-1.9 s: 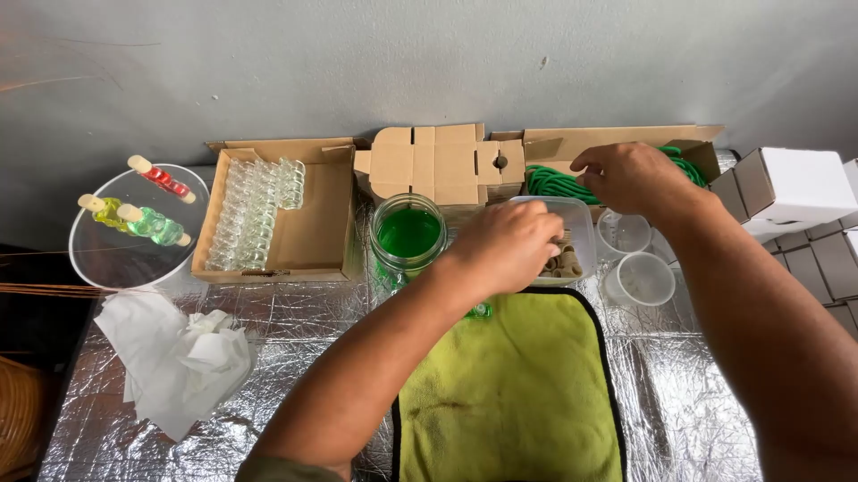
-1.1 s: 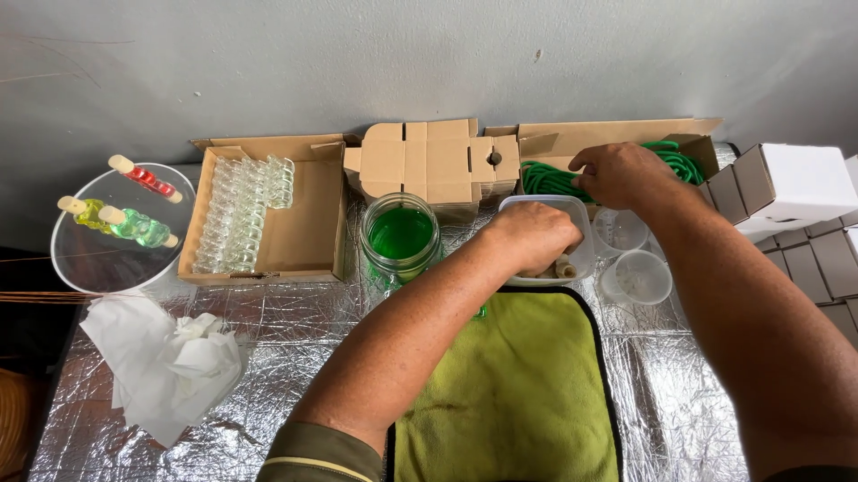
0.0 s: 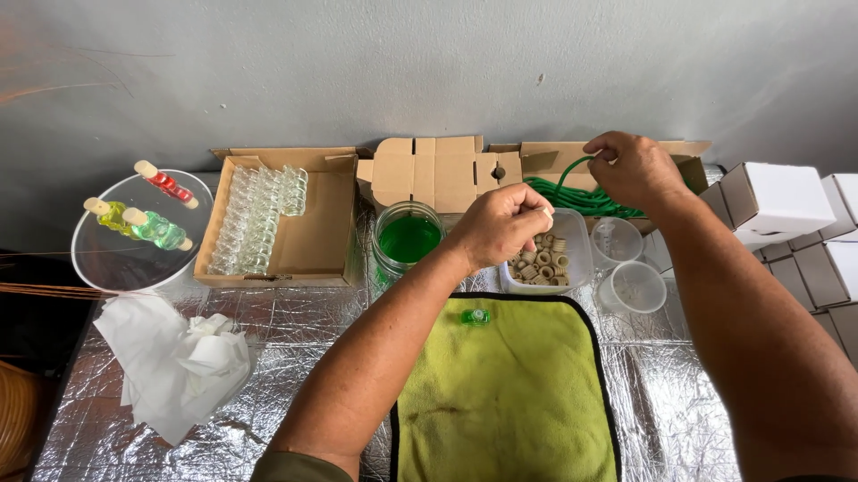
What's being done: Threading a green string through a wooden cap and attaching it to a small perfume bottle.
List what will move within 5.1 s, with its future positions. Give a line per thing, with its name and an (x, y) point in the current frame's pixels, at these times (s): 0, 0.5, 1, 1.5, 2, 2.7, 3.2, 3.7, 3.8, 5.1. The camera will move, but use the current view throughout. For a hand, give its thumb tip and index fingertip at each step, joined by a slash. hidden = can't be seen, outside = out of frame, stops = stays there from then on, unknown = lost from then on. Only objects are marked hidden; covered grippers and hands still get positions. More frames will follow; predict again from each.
wooden cap: (547, 214) (526, 203) (484, 249) (464, 300) (493, 348) (507, 326) (499, 320) (510, 328) (517, 323) (509, 219)
green string: (576, 163) (591, 112) (540, 271) (515, 414) (462, 466) (458, 423) (455, 423) (461, 424) (467, 420) (496, 338)
left hand: (548, 222)/(549, 214) (511, 189)/(537, 209) (465, 235)/(511, 255) (442, 291)/(478, 301) (477, 336)/(510, 346) (498, 311)/(515, 317) (491, 307)/(511, 309) (502, 316)/(520, 318) (507, 314)/(525, 314) (495, 224)/(512, 202)
right hand: (598, 167)/(588, 157) (623, 117)/(618, 112) (591, 295)/(594, 293) (543, 464)/(532, 440) (558, 367)/(539, 338) (552, 289)/(529, 285) (551, 295)/(523, 272) (560, 260)/(540, 255) (560, 257)/(540, 245) (530, 237)/(542, 227)

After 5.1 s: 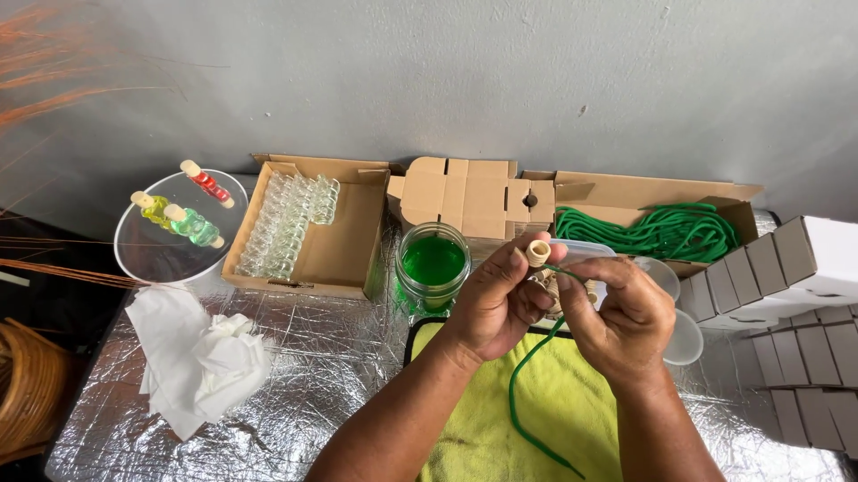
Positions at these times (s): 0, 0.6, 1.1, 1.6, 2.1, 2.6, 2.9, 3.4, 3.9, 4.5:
wooden cap: (538, 252) (536, 255) (538, 263) stops
left hand: (522, 256)/(543, 235) (519, 260)/(540, 237) (526, 270)/(538, 245) stops
right hand: (558, 275)/(573, 267) (559, 276)/(574, 272) (552, 274)/(562, 273) (545, 275)/(549, 275) (555, 277)/(568, 268) (548, 278)/(563, 267) (549, 275)/(559, 271) (551, 277)/(562, 269) (551, 279)/(572, 274) (544, 278)/(555, 267)

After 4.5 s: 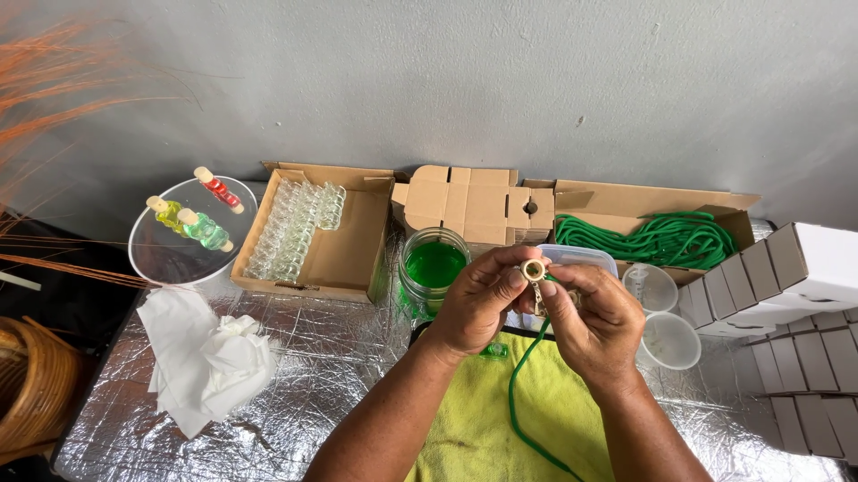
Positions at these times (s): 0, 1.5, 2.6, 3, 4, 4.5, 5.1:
wooden cap: (534, 270) (546, 282) (544, 292) (545, 291) (550, 286) (547, 289) (555, 284)
left hand: (523, 273)/(537, 248) (533, 290)/(541, 263) (524, 286)/(526, 290) (525, 290)/(526, 290) (526, 281)/(529, 291) (528, 275)/(518, 292) (502, 260)/(487, 282)
right hand: (543, 280)/(553, 269) (545, 293)/(549, 264) (551, 302)/(541, 274) (554, 301)/(542, 271) (539, 296)/(538, 266) (533, 297)/(533, 267) (541, 290)/(542, 261)

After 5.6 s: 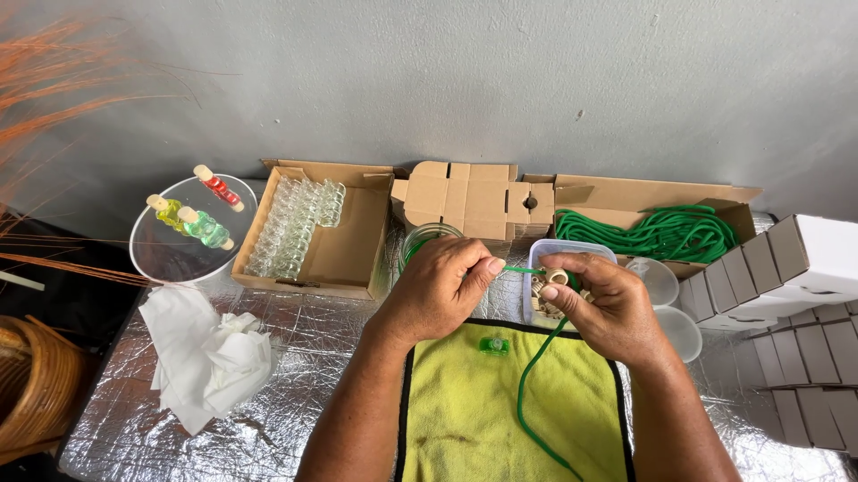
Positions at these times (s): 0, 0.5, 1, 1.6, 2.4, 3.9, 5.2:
wooden cap: (556, 278) (575, 270) (584, 267) (600, 260) (557, 286) hidden hidden
green string: (530, 364) (576, 340) (545, 256) (511, 240) (519, 289) (519, 258) (554, 324)
left hand: (497, 258)/(482, 278) (463, 242)/(452, 266) (426, 230)/(418, 254) (378, 212)/(384, 237) (500, 323)/(488, 331) (452, 266)/(448, 247) (580, 341)/(557, 328)
right hand: (543, 286)/(544, 258) (563, 277)/(563, 246) (574, 273)/(578, 241) (589, 264)/(595, 232) (539, 297)/(538, 263) (584, 286)/(574, 255) (588, 328)/(565, 312)

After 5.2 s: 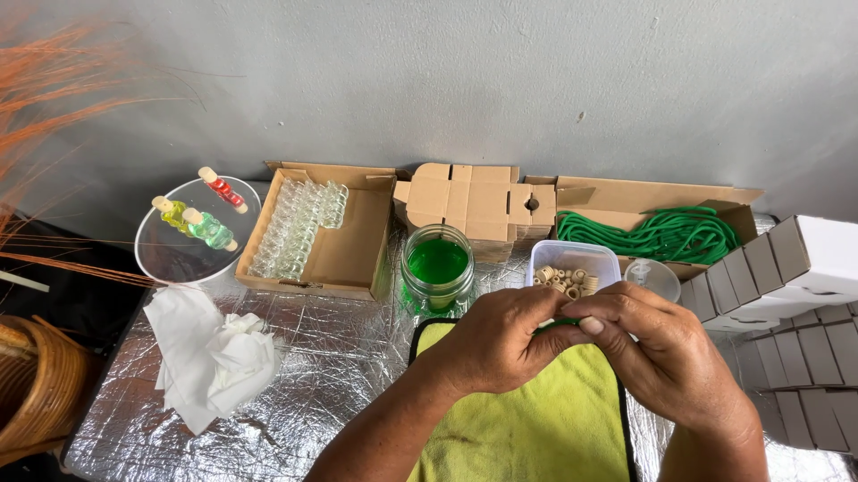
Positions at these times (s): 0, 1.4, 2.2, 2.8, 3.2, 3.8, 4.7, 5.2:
wooden cap: hidden hidden (566, 349) (588, 296) (562, 314) (539, 332) (505, 359) (530, 343)
green string: (558, 323) (569, 307) (660, 333) (664, 305) (635, 335) (570, 331) (543, 339) (552, 329)
left hand: (584, 339)/(560, 327) (561, 300)/(562, 302) (559, 356)/(561, 347) (497, 295)/(508, 279) (483, 261)/(495, 232) (540, 318)/(552, 333) (544, 290)/(555, 281) (562, 305)/(560, 298)
right hand: (592, 326)/(568, 310) (600, 288)/(580, 279) (772, 314)/(757, 298) unknown

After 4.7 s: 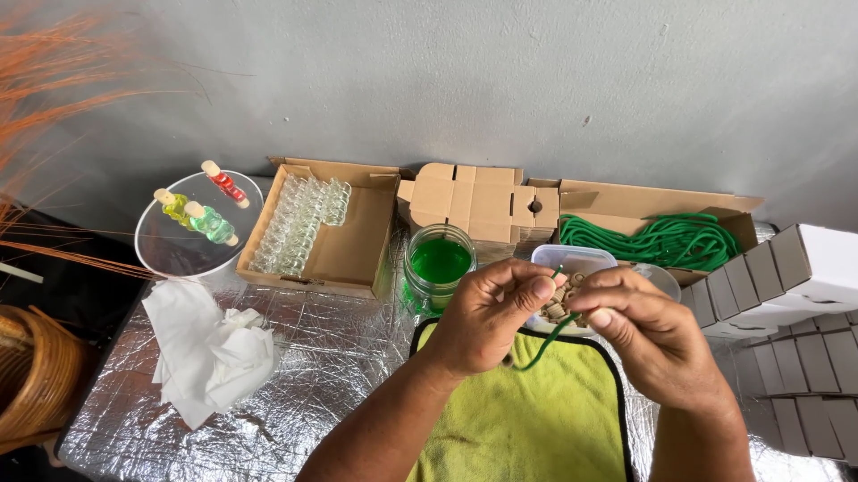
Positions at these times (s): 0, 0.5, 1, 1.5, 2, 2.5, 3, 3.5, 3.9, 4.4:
wooden cap: (508, 360) (533, 345) (529, 352) (530, 351) (525, 352) (530, 345) (534, 338) (531, 320) (553, 337) (590, 363)
green string: (547, 341) (556, 332) (552, 338) (546, 337) (542, 338) (600, 291) (648, 274) (673, 272) (634, 309) (589, 358)
left hand: (549, 292)/(560, 284) (567, 307)/(564, 300) (566, 311)/(557, 308) (567, 311)/(557, 312) (569, 312)/(557, 314) (574, 313)/(592, 336) (558, 308)/(574, 336) (544, 297)/(559, 325) (525, 358)/(527, 373) (570, 343)/(589, 348)
right hand: (591, 319)/(570, 307) (581, 305)/(590, 275) (578, 312)/(577, 282) (581, 310)/(577, 285) (582, 310)/(576, 290) (630, 277)/(625, 268) (756, 242)/(752, 239) (818, 249)/(808, 237) (764, 268)/(757, 262) (592, 342)/(582, 329)

